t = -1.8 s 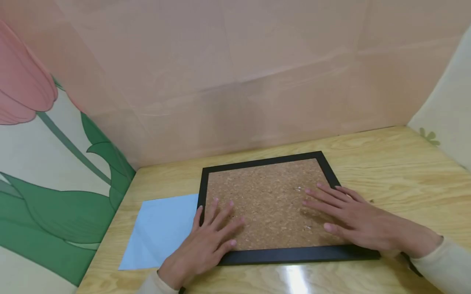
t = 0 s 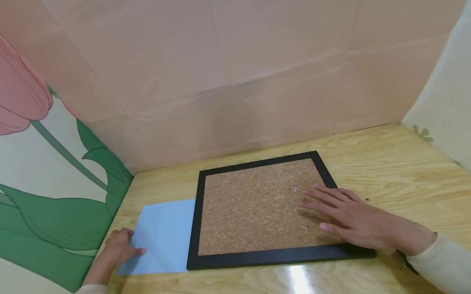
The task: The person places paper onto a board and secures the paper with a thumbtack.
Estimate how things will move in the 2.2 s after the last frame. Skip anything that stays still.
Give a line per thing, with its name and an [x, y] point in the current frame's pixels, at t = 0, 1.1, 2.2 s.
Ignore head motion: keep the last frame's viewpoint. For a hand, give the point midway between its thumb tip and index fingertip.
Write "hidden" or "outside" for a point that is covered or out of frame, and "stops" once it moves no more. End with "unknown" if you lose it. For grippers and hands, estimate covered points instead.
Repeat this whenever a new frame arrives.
light blue paper sheet: [160, 236] [152, 224] [234, 204]
left hand: [152, 241] [139, 230] [214, 205]

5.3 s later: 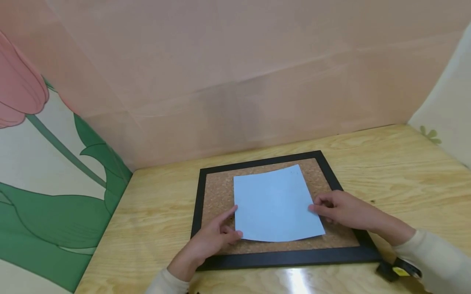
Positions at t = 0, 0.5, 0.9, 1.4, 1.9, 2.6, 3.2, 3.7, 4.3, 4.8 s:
left hand: [253, 218] [253, 218] [253, 223] [262, 243] [253, 238] [254, 242] stops
right hand: [327, 212] [324, 205] [319, 220] [320, 240] [326, 234] [328, 234] [334, 226] [360, 203] [380, 203] [380, 203]

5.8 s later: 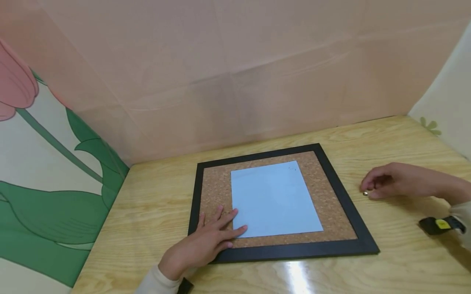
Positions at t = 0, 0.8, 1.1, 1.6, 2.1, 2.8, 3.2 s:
small metal thumbtack: [366, 193] [365, 195] [364, 194] [363, 190] [361, 185] [311, 171] [290, 165]
right hand: [378, 191] [378, 194] [377, 193] [377, 190] [374, 183] [327, 173] [302, 166]

